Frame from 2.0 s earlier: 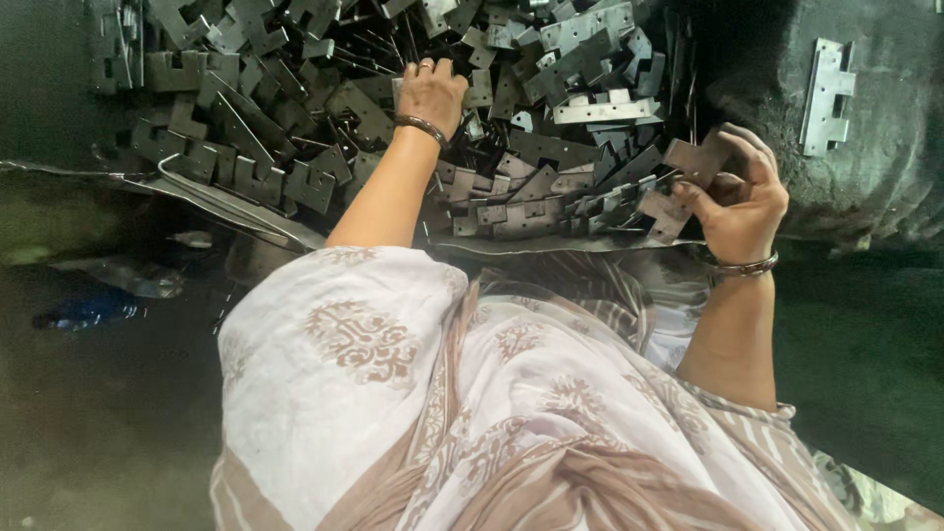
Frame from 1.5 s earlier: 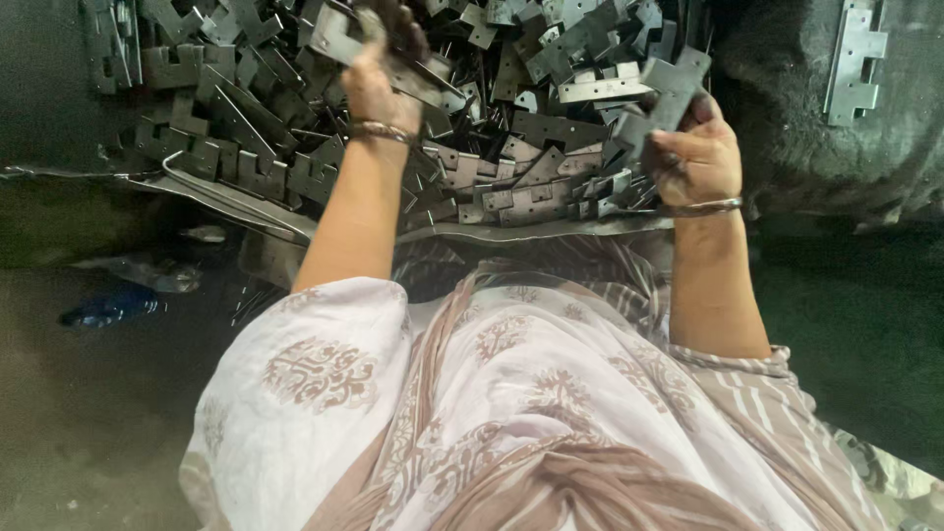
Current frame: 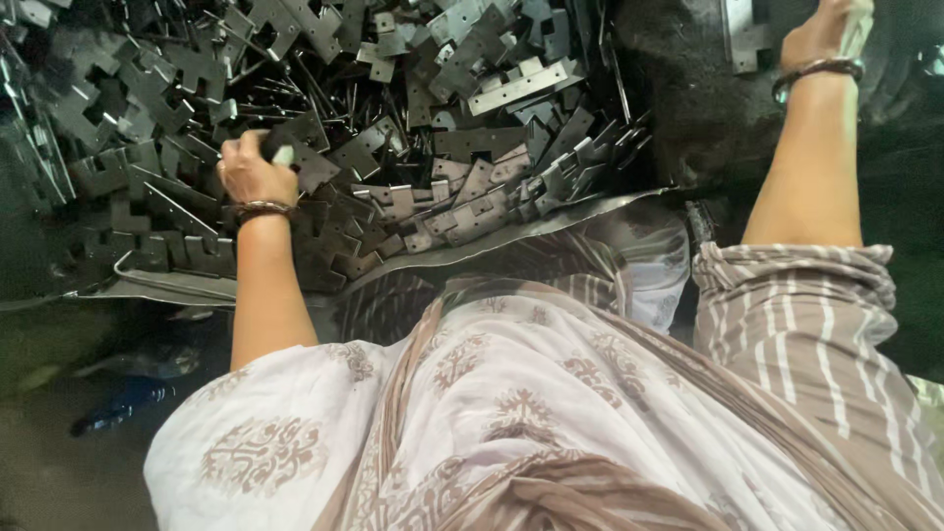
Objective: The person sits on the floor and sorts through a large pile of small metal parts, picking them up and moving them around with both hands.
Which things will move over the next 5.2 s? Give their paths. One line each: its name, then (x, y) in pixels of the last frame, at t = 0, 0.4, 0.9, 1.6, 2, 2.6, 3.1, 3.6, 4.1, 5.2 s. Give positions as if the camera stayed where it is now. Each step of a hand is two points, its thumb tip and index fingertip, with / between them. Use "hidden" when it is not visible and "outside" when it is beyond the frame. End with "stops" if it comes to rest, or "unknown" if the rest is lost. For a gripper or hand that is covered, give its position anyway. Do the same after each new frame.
notched metal hinge plate: (288, 150) (297, 139) (348, 153) (410, 171) hidden hidden hidden hidden hidden hidden
shiny metal hinge plate: (522, 86) (512, 102) (515, 66) (422, 174) (713, 14) (796, 21) (796, 21) (796, 21) hidden hidden
notched metal hinge plate: hidden hidden hidden hidden hidden (309, 106) (393, 143) (413, 156) (326, 121) hidden
notched metal hinge plate: hidden hidden hidden hidden hidden hidden (544, 71) (595, 67) (596, 67) hidden
left hand: (292, 152)/(270, 137) (263, 120)/(265, 106) (384, 157)/(375, 135) (405, 142)/(434, 134) (382, 163)/(354, 131) (292, 88)/(277, 74) (379, 158)/(378, 149) (391, 161)/(395, 156) (303, 140)/(312, 122) (409, 192)/(423, 164)
right hand: (795, 7)/(799, 5) (490, 133)/(484, 93) (532, 55)/(526, 61) (454, 183)/(433, 120) (710, 8)/outside (556, 106)/(514, 76) (560, 58)/(553, 20) (629, 34)/(610, 33) (610, 30)/(600, 27) unknown

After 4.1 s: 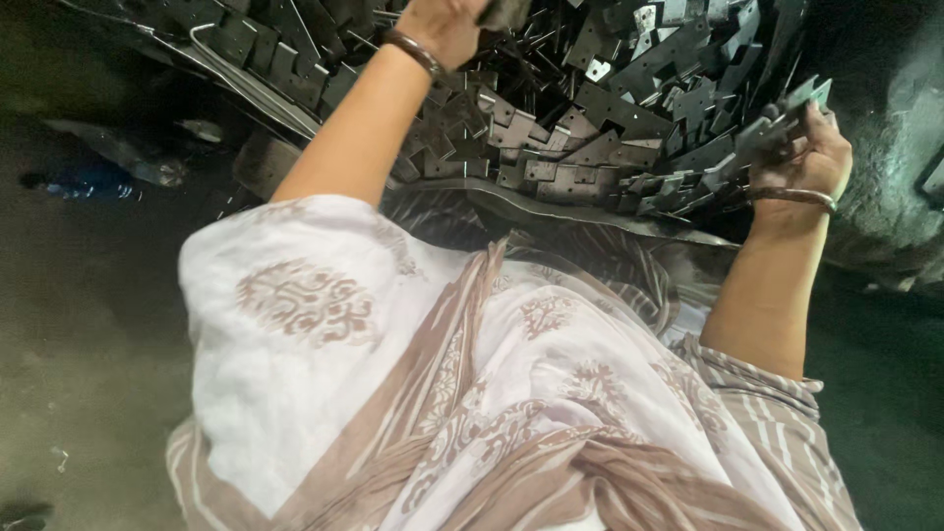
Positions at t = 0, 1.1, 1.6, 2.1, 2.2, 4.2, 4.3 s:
notched metal hinge plate: hidden hidden (543, 113) (501, 56) (536, 77) hidden hidden
notched metal hinge plate: hidden hidden (588, 152) (760, 120) (762, 120) hidden hidden
left hand: (466, 18)/(485, 7) (529, 132)/(559, 114) (553, 107)/(547, 97) (528, 44)/(532, 30) (537, 78)/(544, 61) (488, 75)/(484, 45) (489, 64)/(488, 37)

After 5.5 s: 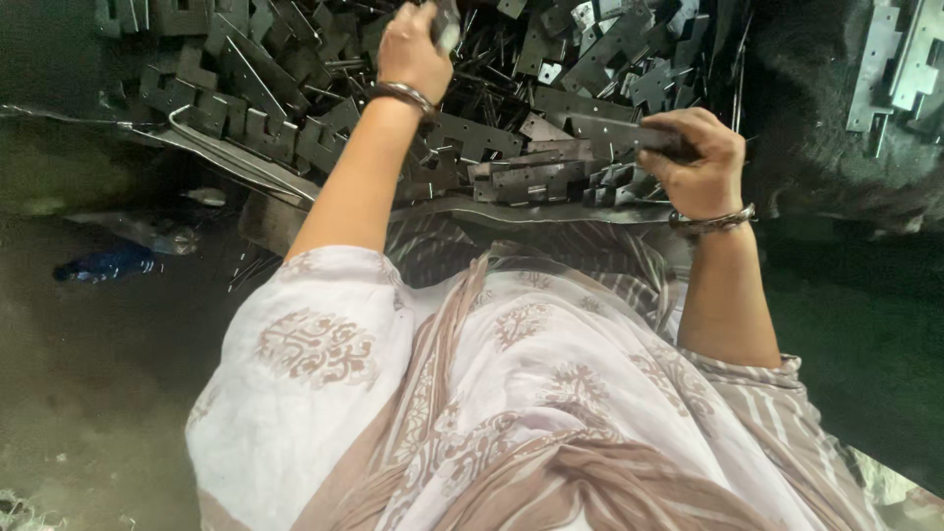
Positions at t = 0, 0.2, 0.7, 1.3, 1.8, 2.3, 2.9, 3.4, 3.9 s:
notched metal hinge plate: (443, 25) (435, 72) (444, 65) (424, 72) (609, 117) hidden hidden hidden hidden
notched metal hinge plate: (627, 136) (663, 115) (623, 131) (630, 120) (635, 98) outside hidden hidden hidden
notched metal hinge plate: hidden hidden hidden hidden hidden hidden (366, 2) (504, 74) (482, 49)
notched metal hinge plate: hidden hidden hidden hidden hidden hidden (521, 155) (616, 104) (662, 85)
left hand: (438, 39)/(434, 30) (442, 68)/(439, 55) (448, 62)/(444, 52) (437, 46)/(447, 31) (564, 120)/(578, 104) (460, 127)/(471, 86) outside (489, 87)/(488, 75) (476, 58)/(476, 50)
right hand: (647, 157)/(650, 122) (687, 139)/(707, 103) (648, 154)/(658, 121) (626, 159)/(638, 112) (673, 130)/(673, 85) outside (555, 168)/(538, 141) (619, 124)/(624, 102) (674, 80)/(669, 71)

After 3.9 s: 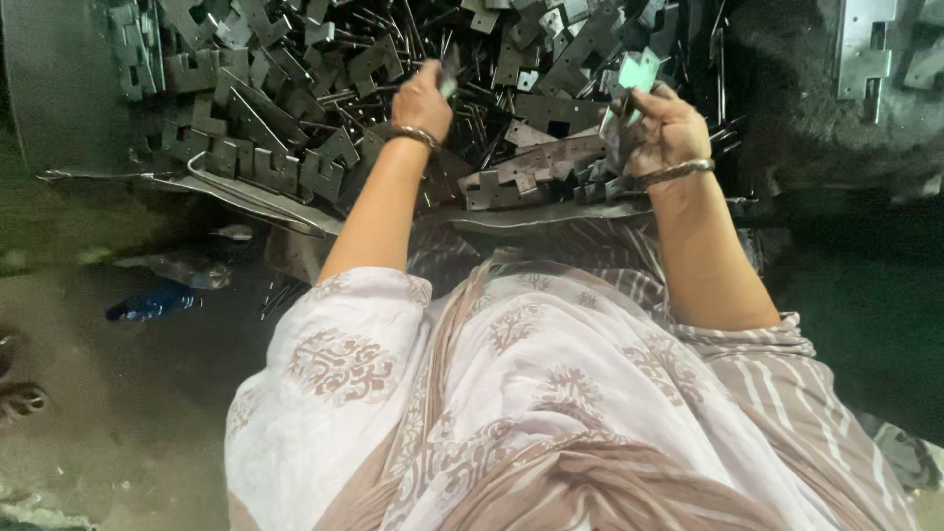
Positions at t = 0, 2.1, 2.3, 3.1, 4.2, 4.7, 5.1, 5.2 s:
notched metal hinge plate: hidden (297, 79) (307, 70) (438, 74) (496, 101) hidden hidden hidden
notched metal hinge plate: hidden hidden hidden (566, 48) (527, 115) (737, 29) hidden hidden
left hand: (440, 81)/(439, 72) (274, 44)/(283, 17) (309, 44)/(327, 38) (445, 76)/(456, 64) (481, 73)/(514, 76) (425, 162)/(444, 149) (436, 116)/(426, 87) (432, 101)/(421, 74)

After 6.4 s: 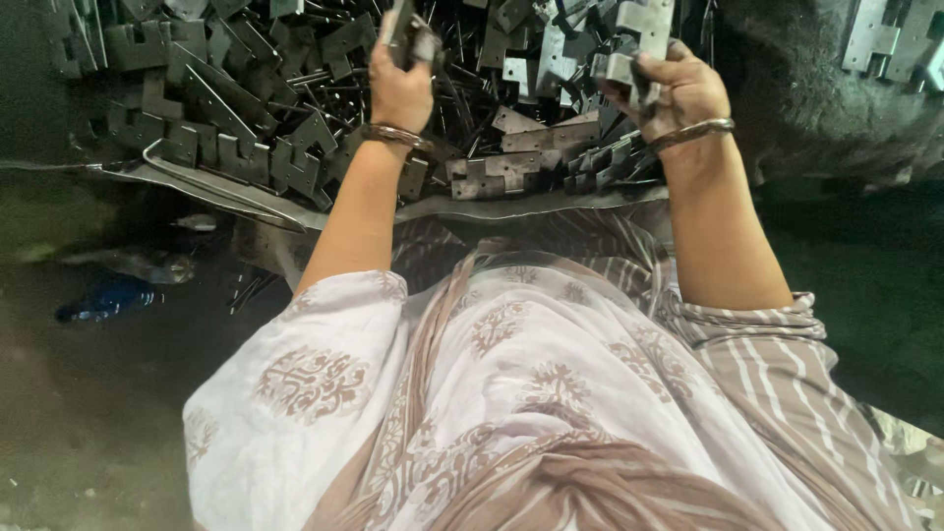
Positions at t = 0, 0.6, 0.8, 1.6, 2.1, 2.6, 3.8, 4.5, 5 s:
notched metal hinge plate: (410, 32) (496, 127) (521, 97) hidden hidden hidden hidden hidden hidden
notched metal hinge plate: (639, 41) (523, 144) (534, 98) hidden hidden hidden hidden hidden hidden
notched metal hinge plate: hidden hidden hidden (352, 68) (390, 79) (420, 87) hidden hidden hidden
notched metal hinge plate: hidden hidden hidden hidden hidden (560, 85) (697, 31) hidden hidden
left hand: (425, 45)/(420, 22) (486, 99)/(533, 118) (536, 117)/(527, 103) (346, 63)/(326, 42) (352, 44)/(345, 37) (401, 84)/(398, 85) (436, 189)/(419, 151) (412, 169)/(414, 146) (424, 146)/(417, 109)
right hand: (644, 56)/(639, 35) (532, 201)/(507, 155) (552, 152)/(544, 106) unknown

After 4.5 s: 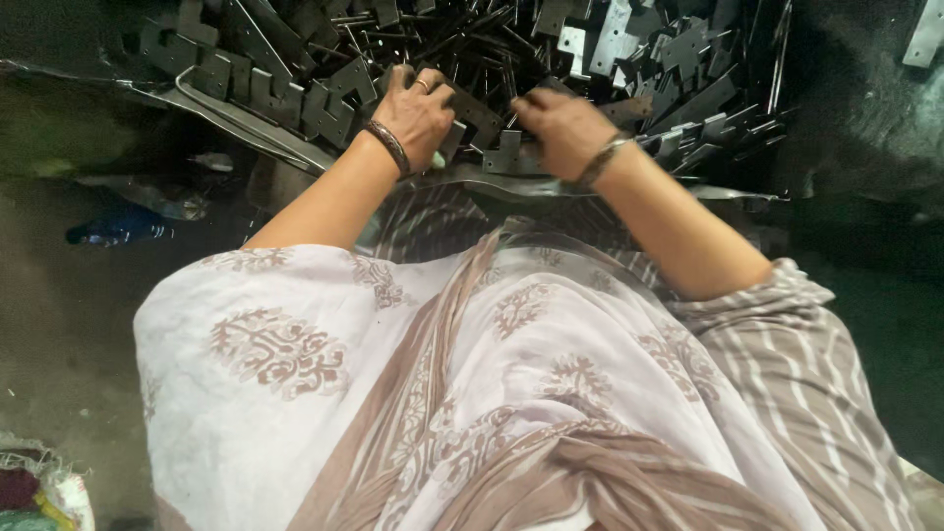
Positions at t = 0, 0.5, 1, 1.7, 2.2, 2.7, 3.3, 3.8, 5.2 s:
notched metal hinge plate: (450, 111) (450, 101) (430, 49) (474, 102) hidden hidden hidden hidden hidden
notched metal hinge plate: hidden (572, 110) (640, 93) (578, 79) (718, 68) hidden hidden hidden hidden
notched metal hinge plate: hidden hidden hidden hidden hidden (440, 72) (424, 82) (442, 82) hidden
notched metal hinge plate: hidden hidden hidden hidden hidden hidden (586, 77) (642, 41) hidden
left hand: (432, 149)/(437, 125) (448, 127)/(445, 86) (414, 59)/(410, 35) (461, 73)/(483, 47) (463, 170)/(476, 113) (438, 99)/(425, 63) (446, 83)/(442, 63) (443, 52)/(461, 39) (355, 74)/(365, 72)
right hand: (530, 144)/(515, 98) (581, 109)/(591, 86) (651, 117)/(679, 84) (577, 122)/(588, 64) (731, 94)/(722, 56) (779, 22)/outside (589, 96)/(589, 77) (608, 101)/(605, 95) unknown

